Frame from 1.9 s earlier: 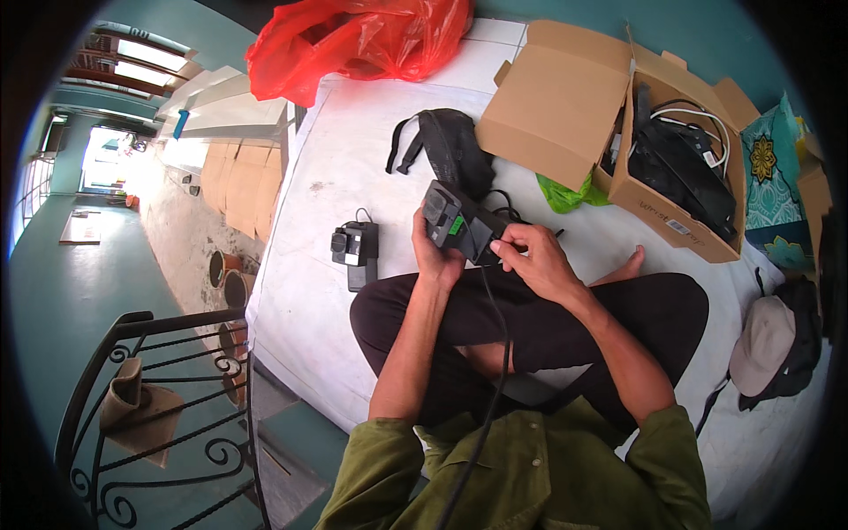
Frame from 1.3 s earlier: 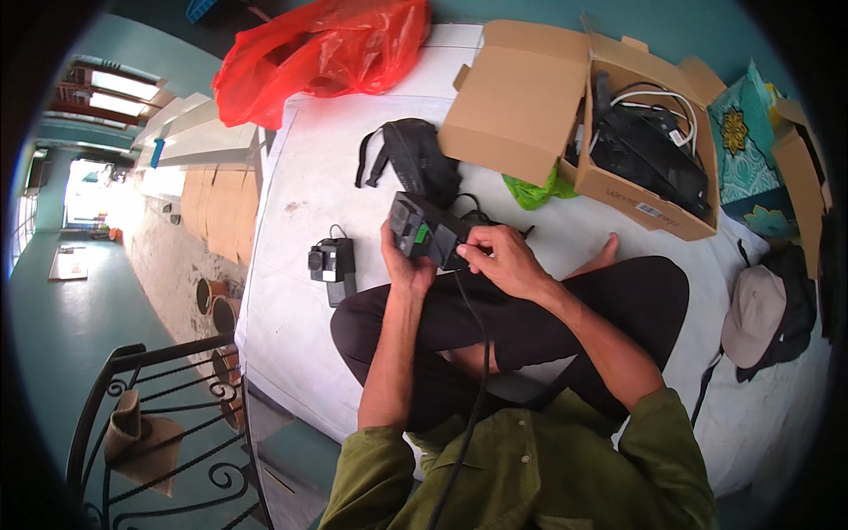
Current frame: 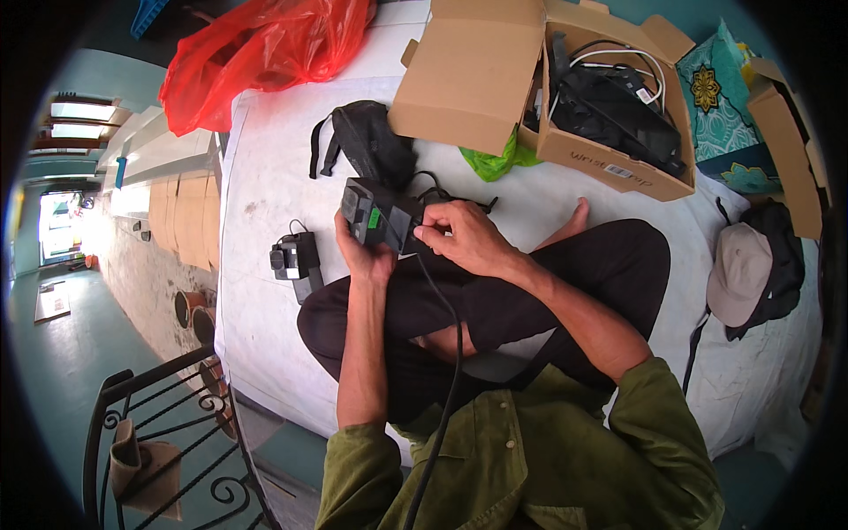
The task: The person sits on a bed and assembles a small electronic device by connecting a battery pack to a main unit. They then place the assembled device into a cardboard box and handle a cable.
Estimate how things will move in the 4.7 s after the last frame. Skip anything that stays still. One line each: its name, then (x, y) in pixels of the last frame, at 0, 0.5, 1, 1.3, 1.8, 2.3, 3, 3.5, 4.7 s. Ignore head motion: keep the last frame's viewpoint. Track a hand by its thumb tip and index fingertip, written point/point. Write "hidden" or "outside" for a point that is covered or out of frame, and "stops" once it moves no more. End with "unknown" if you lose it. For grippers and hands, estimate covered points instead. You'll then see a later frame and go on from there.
black camera device with battery pack and green sticker: (380, 217) (382, 217) (385, 215) (367, 219) (243, 302) (184, 439) (184, 473) (318, 249) (322, 244)
black smartphone: hidden hidden hidden hidden hidden hidden hidden (628, 101) (686, 225)
left hand: (343, 206)/(364, 193) (344, 205)/(363, 192) (343, 207)/(365, 192) (318, 217)/(341, 193) (210, 318)/(219, 284) (156, 418)/(149, 386) (114, 447)/(105, 425) (270, 259)/(292, 225) (285, 259)/(303, 227)
right hand: (418, 232)/(435, 236) (422, 230)/(441, 236) (427, 232)/(437, 237) (425, 219)/(427, 217) (435, 195)/(431, 191) (486, 149)/(483, 148) (588, 132)/(598, 112) (638, 127)/(646, 99) (673, 235)/(698, 235)

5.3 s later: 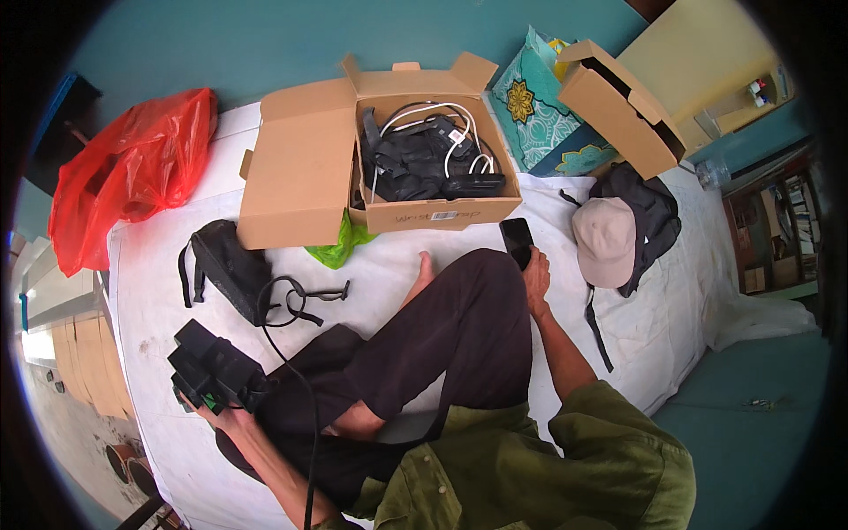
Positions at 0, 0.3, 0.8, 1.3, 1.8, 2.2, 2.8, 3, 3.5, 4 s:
black camera device with battery pack and green sticker: (216, 370) (216, 376) (217, 372) (237, 355) (261, 344) (279, 346) (287, 345) (291, 341) (258, 354) (244, 367)
left hand: (186, 390)/(193, 357) (184, 387)/(195, 344) (191, 384)/(195, 356) (226, 355)/(184, 332) (285, 358)/(205, 328) (226, 356)/(229, 304) (280, 349)/(235, 305) (281, 349)/(237, 302) (223, 372)/(223, 339) (209, 387)/(220, 358)
right hand: (509, 261)/(534, 246) (531, 237)/(552, 228) (406, 170)/(417, 147) (402, 169)/(409, 141) (304, 387)/(280, 320) (299, 376)/(294, 333) (302, 375)/(301, 334) (302, 373)/(300, 335) (441, 170)/(433, 154) (478, 128)/(483, 131)

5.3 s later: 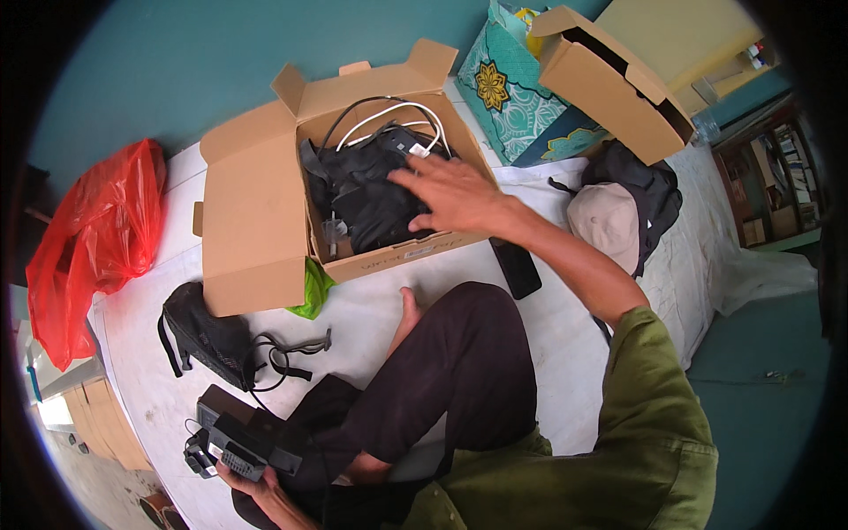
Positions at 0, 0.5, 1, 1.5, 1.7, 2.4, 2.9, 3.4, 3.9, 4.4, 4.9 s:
black camera device with battery pack and green sticker: (246, 436) (247, 437) (246, 437) (244, 425) (241, 424) (245, 428) (250, 427) (250, 431) (258, 431) stops
cardboard box of gear with handwriting and barcode: (391, 183) (394, 186) (391, 187) (413, 175) (466, 136) (682, 46) (676, 82) (664, 68) (646, 52) stops
left hand: (218, 466)/(219, 434) (218, 463)/(218, 435) (218, 463)/(218, 435) (217, 447)/(220, 420) (212, 444)/(217, 424) (214, 445)/(218, 423) (216, 449)/(220, 423) (219, 455)/(223, 429) (220, 459)/(225, 434) (235, 453)/(232, 421) (226, 455)/(231, 429)
right hand: (416, 220)/(399, 174) (414, 234)/(395, 188) (409, 229)/(396, 183) (435, 238)/(438, 218) (509, 209)/(525, 174) (717, 84)/(726, 55) (728, 127)/(739, 101) (701, 100)/(713, 79) (680, 89)/(700, 68) (358, 216)/(376, 210) (407, 241)/(413, 208)

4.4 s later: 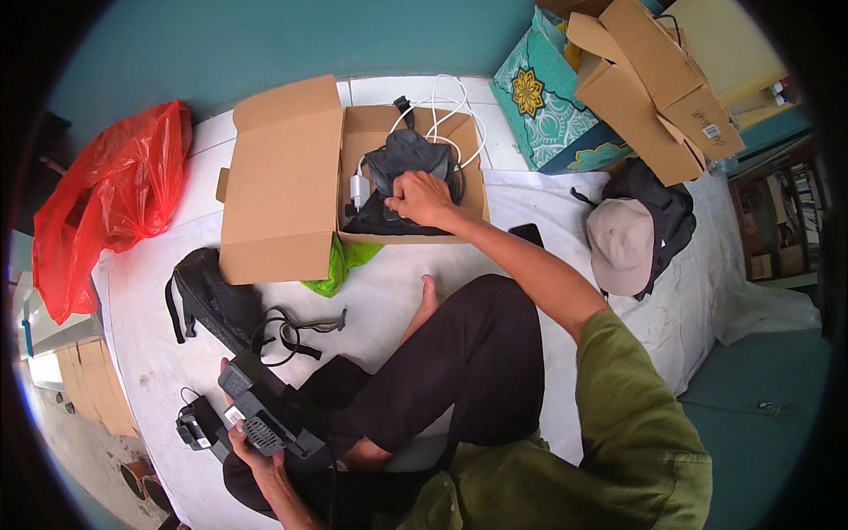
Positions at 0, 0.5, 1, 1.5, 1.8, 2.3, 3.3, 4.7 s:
black camera device with battery pack and green sticker: (268, 411) (263, 409) (256, 411) (240, 408) (241, 403) (253, 415) (247, 412) (260, 410)
dark grey fabric cap with attached module: (408, 175) (407, 184) (409, 181) (422, 165) (443, 173) (417, 226) (428, 175) (429, 218)
black braided connector cable: hidden hidden hidden (529, 37) (510, 38) (409, 123) outside (456, 282)
white charger with white cord: (359, 188) (359, 188) (359, 188) (359, 188) (359, 188) (359, 188) hidden (377, 313)
left hand: (233, 425)/(233, 392) (222, 427)/(231, 400) (211, 432)/(221, 404) (203, 428)/(212, 402) (202, 431)/(207, 400) (207, 436)/(217, 409) (203, 433)/(210, 405) (220, 426)/(230, 402)
right hand: (387, 201)/(405, 198) (432, 231)/(441, 200) (467, 155)/(461, 152) (590, 2)/outside (527, 8)/outside (434, 155)/(439, 141) unknown

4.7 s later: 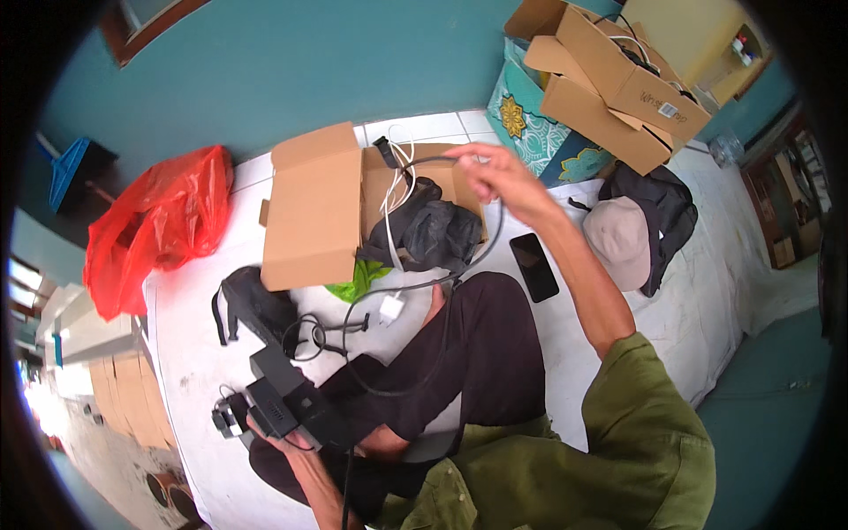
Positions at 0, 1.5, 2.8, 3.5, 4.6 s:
black camera device with battery pack and green sticker: (292, 399) (397, 525) outside outside outside
black braided connector cable: (450, 276) (371, 485) (428, 430) (427, 430) (371, 381)
left hand: (254, 409)/(265, 390) outside/(388, 474) outside/(441, 492) outside/(439, 490) outside/(408, 506)
right hand: (467, 169)/(452, 155) (422, 483)/(417, 478) (457, 503)/(446, 502) (449, 503)/(446, 504) (436, 521)/(426, 511)

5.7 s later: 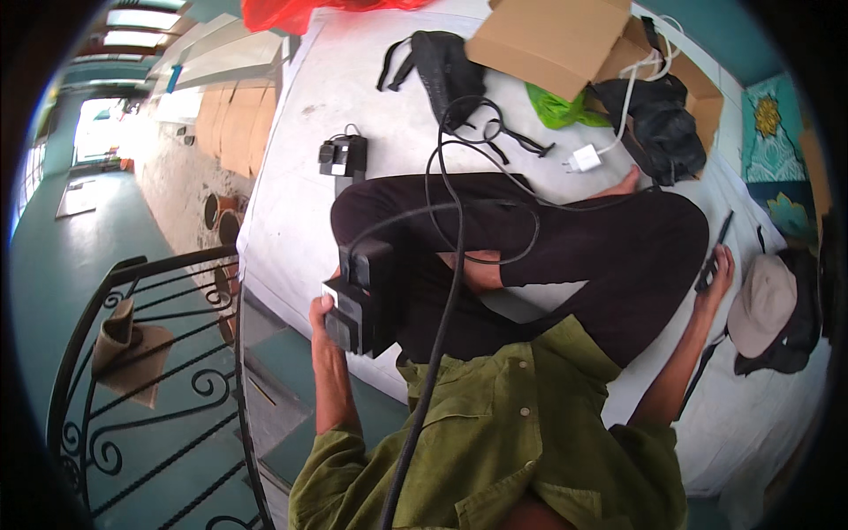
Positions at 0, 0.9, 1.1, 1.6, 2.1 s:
black camera device with battery pack and green sticker: (363, 299) (322, 271) (291, 282) (362, 310) (358, 315)
black smartphone: (714, 252) (687, 255) hidden hidden hidden
black braided connector cable: (510, 185) (427, 143) (388, 156) (401, 174) (425, 158)
left hand: (325, 298)/(352, 268) (285, 277)/(315, 239) (260, 285)/(280, 254) (336, 302)/(353, 298) (344, 300)/(353, 292)
right hand: (719, 249)/(724, 246) (676, 268)/(704, 265) (678, 266)/(703, 266) (679, 268)/(698, 262) (685, 263)/(705, 259)

